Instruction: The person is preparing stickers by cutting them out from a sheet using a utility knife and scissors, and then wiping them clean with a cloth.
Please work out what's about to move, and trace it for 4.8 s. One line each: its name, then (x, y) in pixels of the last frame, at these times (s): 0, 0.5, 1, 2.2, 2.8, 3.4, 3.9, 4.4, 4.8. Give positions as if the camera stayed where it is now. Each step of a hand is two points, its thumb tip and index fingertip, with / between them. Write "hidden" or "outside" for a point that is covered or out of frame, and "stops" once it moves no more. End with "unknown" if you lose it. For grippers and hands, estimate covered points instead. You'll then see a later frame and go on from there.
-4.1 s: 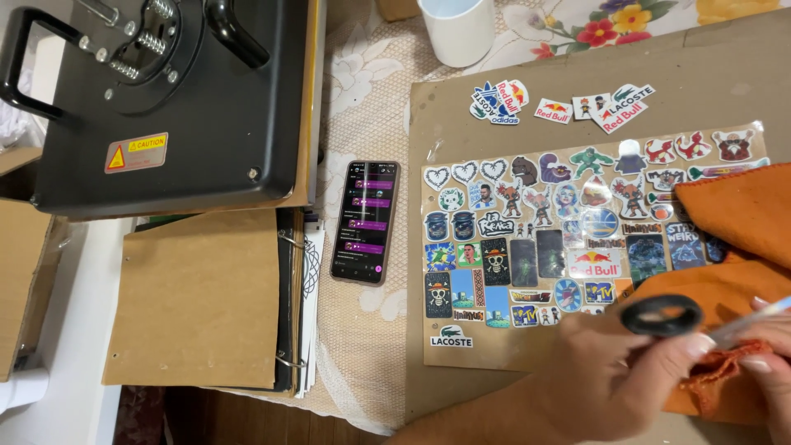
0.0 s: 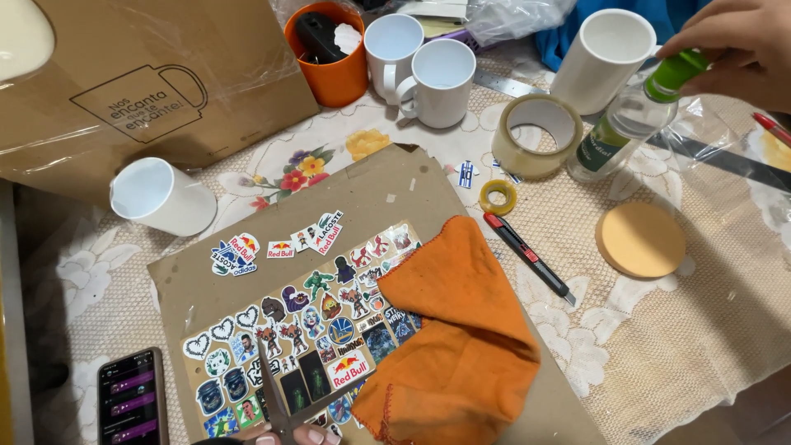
black-handled scissors: hidden hidden (308, 401) outside outside (327, 433) outside (381, 396) (499, 318)
orange cloth: (455, 340) (455, 340) (455, 340) hidden (320, 117) stops
clear bottle with green cap: (624, 121) (614, 122) (576, 181) stops
right hand: (686, 86)/(667, 52) (609, 88)/(672, 46) (620, 116)/(704, 62) unknown

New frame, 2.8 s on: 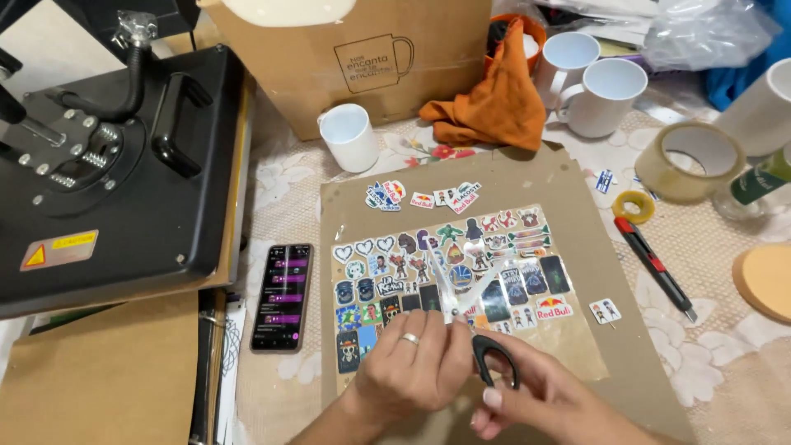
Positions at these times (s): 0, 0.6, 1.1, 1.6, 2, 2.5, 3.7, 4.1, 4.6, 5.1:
black-handled scissors: (455, 315) (476, 327) (485, 352) (513, 321) (652, 279) (755, 341) (608, 282) (546, 233) stops
small white sticker with two cartoon figures: (604, 311) (604, 311) (604, 311) (604, 311) (604, 311) (615, 320) (431, 356) (417, 329) (415, 334) (404, 331)
left hand: (470, 342)/(461, 323) (462, 310)/(481, 314) (486, 332)/(496, 333) (277, 285)/(343, 285) (407, 305)/(431, 310) (607, 327)/(619, 309) (433, 351)/(438, 342) (417, 318)/(423, 313) (413, 330)/(415, 325) (403, 325)/(403, 319)
right hand: (491, 386)/(463, 329) (531, 338)/(479, 350) (531, 369)/(464, 376) (522, 349)/(525, 312) (605, 312)/(635, 288) (687, 367)/(706, 343) (601, 309)/(607, 256) (430, 368)/(424, 368) (426, 209)/(449, 235) (383, 122)/(394, 126)

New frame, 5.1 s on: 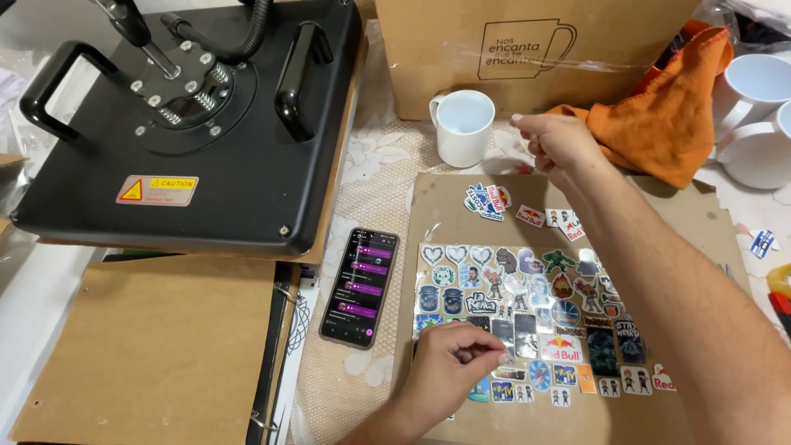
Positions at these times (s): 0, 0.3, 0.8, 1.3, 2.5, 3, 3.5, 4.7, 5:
small white sticker with two cartoon figures: (507, 363) (502, 357) (503, 375) (513, 383) stops
strip of clear tape: (504, 121) (504, 106) (501, 112) (497, 115) (710, 388) (683, 379) (688, 370) (672, 388) (726, 390)
left hand: (505, 355)/(506, 349) (503, 353)/(504, 347) (507, 371)/(511, 367) (476, 165)/(477, 169) (658, 372)/(669, 410) (658, 389)/(670, 442) (620, 387)/(671, 402) (645, 422)/outside (683, 419)/(707, 432)
right hand: (512, 119)/(526, 127) (513, 106)/(512, 111) (507, 109)/(510, 116) (504, 108)/(506, 113) (786, 392)/(739, 388) (721, 365)/(693, 374) (723, 343)/(719, 366) (696, 378)/(668, 373) (750, 381)/(729, 377)

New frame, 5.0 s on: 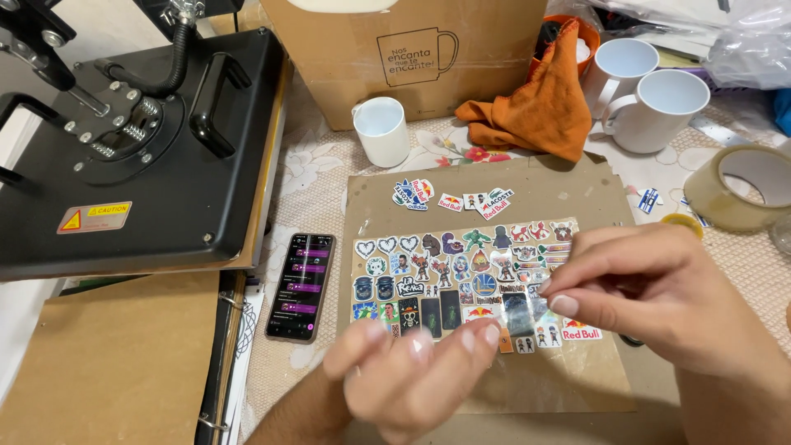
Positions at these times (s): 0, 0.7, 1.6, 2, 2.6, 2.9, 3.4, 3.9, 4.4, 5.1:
strip of clear tape: (524, 309) (523, 297) (506, 288) (516, 297) (507, 310) (518, 303) (518, 316) (526, 305) (520, 310) (511, 292)
left hand: (484, 335)/(488, 338) (492, 310)/(484, 249) (477, 295)/(480, 278) (481, 304)/(493, 283) (467, 291)/(481, 290) (430, 251)/(444, 224) (493, 305)/(486, 300) (480, 314)/(496, 299) (492, 323)/(496, 306) (496, 304)/(495, 286)
right hand: (553, 302)/(544, 303) (556, 330)/(546, 285) (545, 300)/(535, 288) (568, 313)/(550, 295) (592, 355)/(538, 323) (615, 352)/(559, 316) (594, 353)/(550, 315) (559, 318)/(555, 297) (552, 320)/(542, 299) (537, 293)/(536, 293)

